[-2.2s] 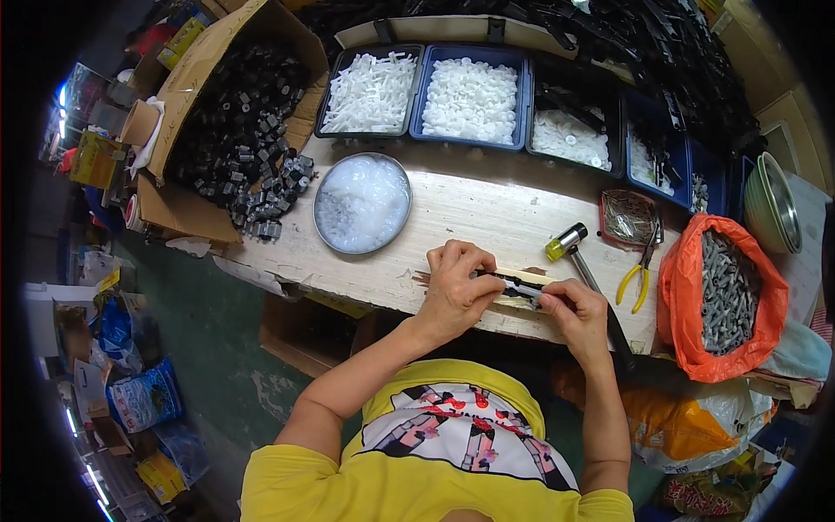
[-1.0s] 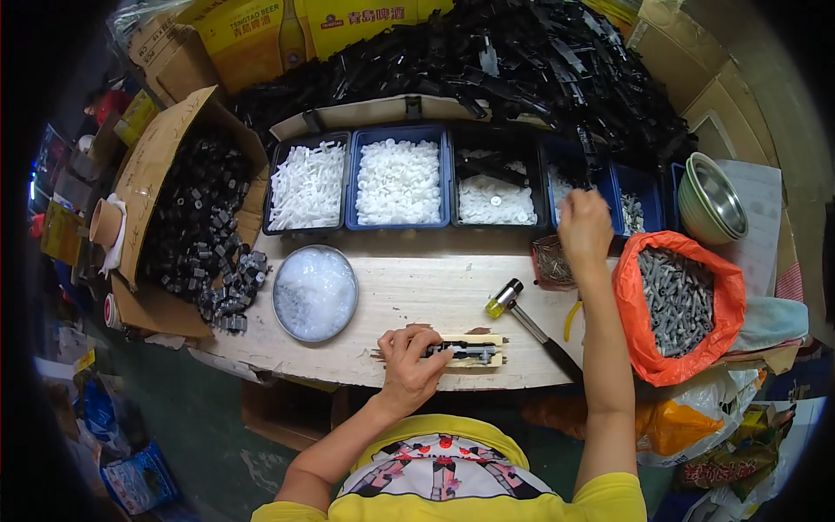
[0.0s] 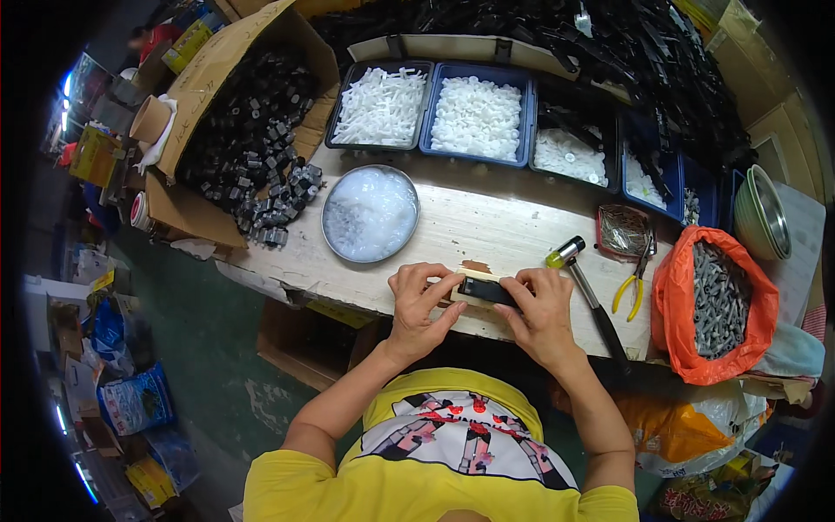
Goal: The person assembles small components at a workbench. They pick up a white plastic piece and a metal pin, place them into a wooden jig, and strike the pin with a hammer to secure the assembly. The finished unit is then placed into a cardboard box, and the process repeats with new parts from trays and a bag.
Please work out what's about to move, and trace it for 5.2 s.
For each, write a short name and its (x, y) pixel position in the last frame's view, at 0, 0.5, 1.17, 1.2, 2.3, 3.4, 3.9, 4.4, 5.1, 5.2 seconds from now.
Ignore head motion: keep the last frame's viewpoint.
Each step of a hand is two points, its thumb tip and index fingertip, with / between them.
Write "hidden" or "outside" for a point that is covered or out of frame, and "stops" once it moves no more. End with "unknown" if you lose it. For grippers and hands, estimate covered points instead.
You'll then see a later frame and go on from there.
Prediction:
yellow-tipped hammer: (591, 298) (591, 298) (556, 322) (557, 322) (543, 308) (588, 297) stops
yellow-handled pliers: (637, 277) (637, 277) (637, 277) (637, 277) (637, 277) (627, 285) (517, 322) (492, 344) (637, 276) (636, 271)
black plastic gearbox housing: (493, 294) (493, 294) (493, 294) (493, 294) (493, 294) (479, 293) (462, 303) (424, 351) hidden hidden
black plastic cover: (493, 291) (501, 294) (512, 295) (512, 295) (512, 295) (476, 292) (463, 301) (428, 349) hidden hidden
left hand: (460, 307)/(463, 278) (471, 308)/(488, 284) (468, 304)/(506, 302) (468, 304)/(507, 303) (447, 306)/(438, 251) (493, 271)/(496, 249) (486, 300)/(492, 281) (452, 318)/(465, 325) (289, 237)/(278, 227) (291, 239)/(280, 228)
right hand: (501, 310)/(506, 284) (530, 291)/(541, 266) (563, 330)/(564, 312) (558, 331)/(559, 313) (490, 281)/(504, 282) (613, 289)/(620, 293) (514, 331)/(525, 321) (503, 355)/(516, 345) (631, 273)/(640, 282) (625, 273)/(639, 280)

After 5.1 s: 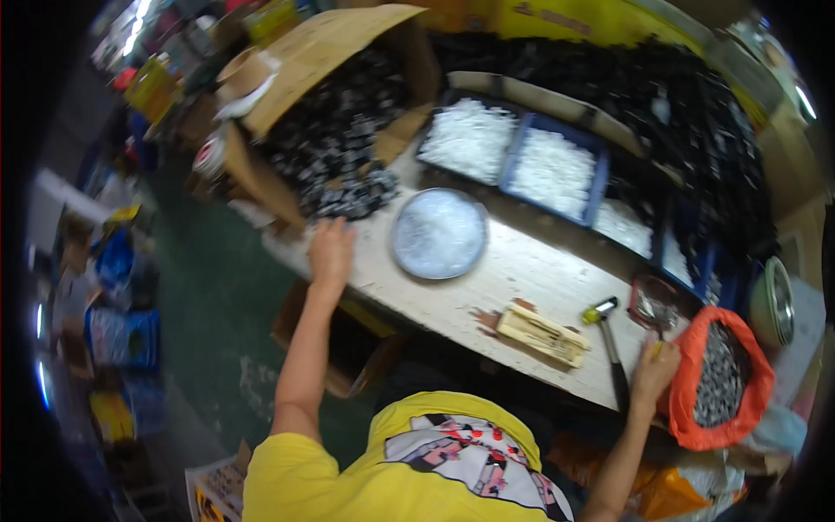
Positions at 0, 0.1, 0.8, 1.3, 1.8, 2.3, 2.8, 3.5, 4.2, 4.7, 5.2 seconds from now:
black plastic gearbox housing: (631, 204) (631, 204) (610, 259) (586, 311) (534, 328) (537, 329) (559, 337) stops
small metal motor: hidden hidden (366, 257) (363, 275) (496, 317) (516, 320) stops
white plastic gear: hidden hidden hidden hidden hidden hidden hidden (552, 170) (552, 172) (566, 316) (560, 310)
metal pin: hidden hidden hidden hidden hidden hidden hidden hidden (655, 296) (575, 309) (562, 305)
left hand: (348, 232)/(340, 219) (348, 234)/(341, 221) (364, 268)/(363, 253) (365, 269)/(362, 259) (489, 312)/(492, 304) (517, 320)/(512, 314) (538, 250)/(531, 241) (560, 181)/(549, 167) (553, 174)/(556, 170) (563, 321)/(574, 300) (558, 320)/(568, 296)
right hand: (649, 341)/(656, 350) (645, 339)/(655, 348) (626, 208)/(627, 202) (581, 327)/(589, 315) (544, 340)/(537, 326) (543, 338)/(536, 324) (629, 305)/(633, 297) (642, 302)/(644, 300) (656, 300)/(658, 292) (577, 308)/(580, 300) (566, 311)/(568, 304)

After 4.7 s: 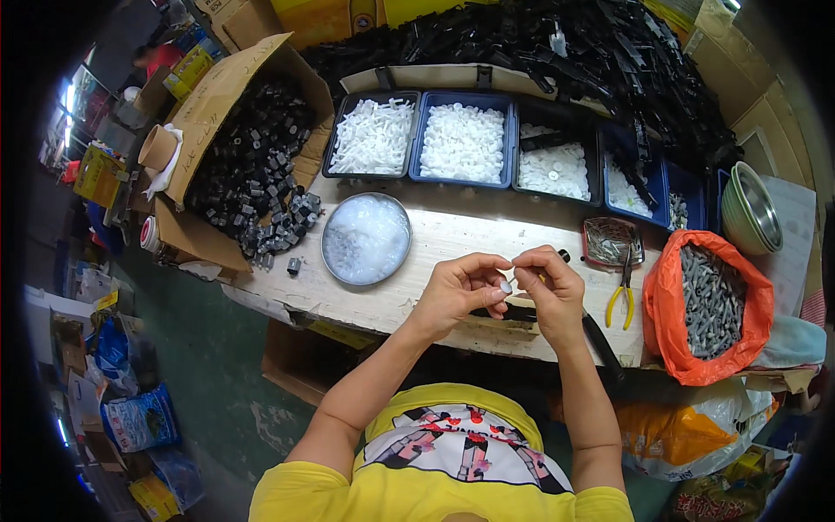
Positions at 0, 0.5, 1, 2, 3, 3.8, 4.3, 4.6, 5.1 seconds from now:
white plastic gear: (505, 286) (496, 281) (490, 285) hidden (478, 306) hidden hidden hidden hidden
metal pin: (513, 275) (497, 275) (493, 286) hidden hidden hidden hidden hidden hidden
white plastic gear: hidden hidden hidden hidden (567, 192) (513, 282) (498, 289) (491, 306) hidden
metal pin: hidden hidden hidden hidden hidden (519, 278) (501, 289) hidden hidden
left hand: (503, 291)/(510, 266) (498, 291)/(504, 264) (487, 294)/(491, 278) (481, 303)/(482, 287) (566, 195)/(563, 191) (506, 282)/(511, 275) (488, 291)/(497, 282) (484, 319)/(489, 296) (485, 318)/(486, 306)
right hand: (515, 274)/(515, 265) (504, 280)/(503, 273) (496, 291)/(501, 285) (553, 268)/(554, 263) (600, 244)/(601, 239) (542, 280)/(527, 274) (507, 297)/(509, 289) (499, 316)/(498, 311) (528, 308)/(527, 299)

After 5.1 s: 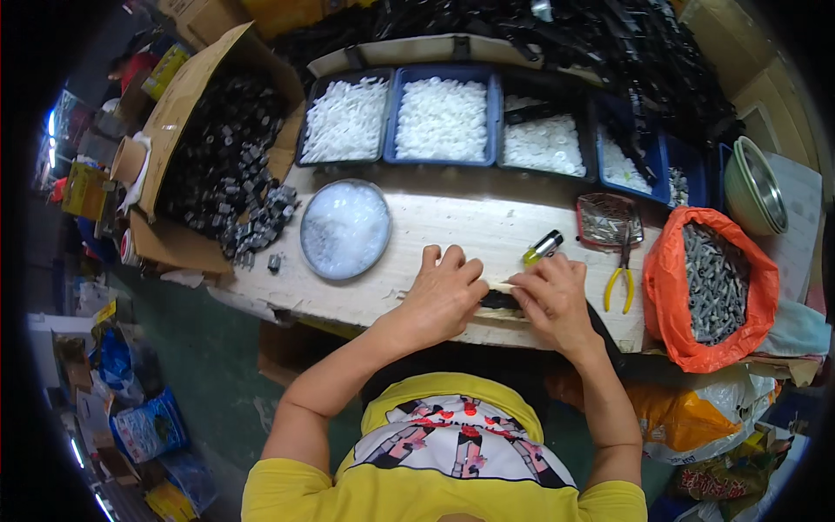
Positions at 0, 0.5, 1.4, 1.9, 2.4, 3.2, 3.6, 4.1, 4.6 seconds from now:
white plastic gear: hidden hidden (591, 191) (532, 247) (527, 254) (512, 270) (488, 293) stops
metal pin: hidden hidden (606, 231) (542, 246) (535, 251) (516, 273) hidden hidden hidden
left hand: (474, 306)/(474, 294) (619, 178)/(618, 176) (593, 185)/(596, 183) (520, 244)/(532, 235) (514, 251)/(527, 241) (501, 272)/(506, 265) (470, 298)/(471, 287) (474, 306)/(474, 301) (479, 305)/(476, 298)
right hand: (519, 295)/(518, 285) (594, 232)/(591, 226) (608, 239)/(612, 235) (553, 254)/(555, 251) (548, 257)/(549, 253) (525, 281)/(528, 272) (500, 302)/(502, 299) (495, 306)/(494, 301) (501, 301)/(500, 294)

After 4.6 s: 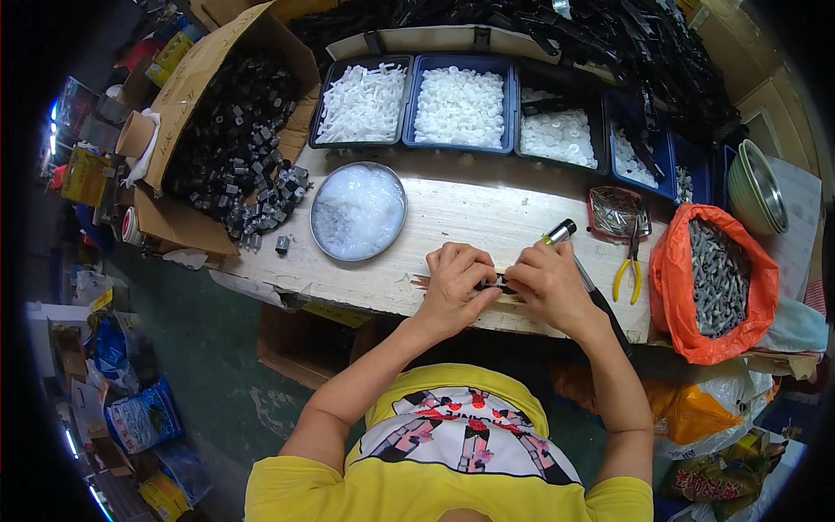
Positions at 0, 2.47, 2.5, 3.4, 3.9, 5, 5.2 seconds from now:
grey plastic lever: hidden hidden hidden (560, 276) (505, 280) (528, 289) (524, 288)
left hand: (492, 291)/(490, 283) (319, 215)/(319, 208) (316, 219)/(318, 210) (391, 239)/(391, 229) (473, 277)/(472, 266) (495, 290)/(498, 267) (495, 290)/(496, 266)
right hand: (514, 288)/(514, 281) (721, 275)/(725, 272) (722, 273)/(727, 269) (572, 280)/(572, 265) (523, 286)/(525, 269) (552, 288)/(551, 289) (545, 289)/(545, 288)

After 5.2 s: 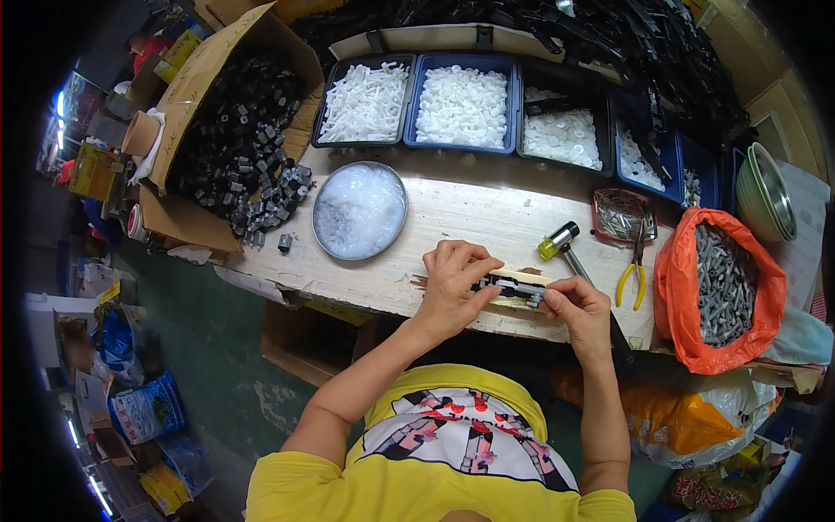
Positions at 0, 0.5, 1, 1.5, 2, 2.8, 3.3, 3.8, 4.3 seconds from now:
black plastic cover: (651, 157) (651, 157) (651, 157) (651, 157) (651, 157) (592, 226) (521, 266) (498, 274) (475, 279)
left hand: (495, 292)/(497, 268) (495, 294)/(497, 269) (493, 296)/(495, 285) (491, 296)/(495, 292) (486, 299)/(492, 292) (511, 293)/(510, 263) (505, 308)/(506, 288) (467, 308)/(470, 294) (427, 283)/(426, 265)
right hand: (546, 292)/(546, 292) (546, 293)/(546, 294) (541, 291)/(544, 294) (541, 291)/(550, 298) (538, 289)/(550, 292) (623, 245)/(623, 224) (531, 255)/(531, 235) (509, 289)/(510, 261) (484, 293)/(477, 271)

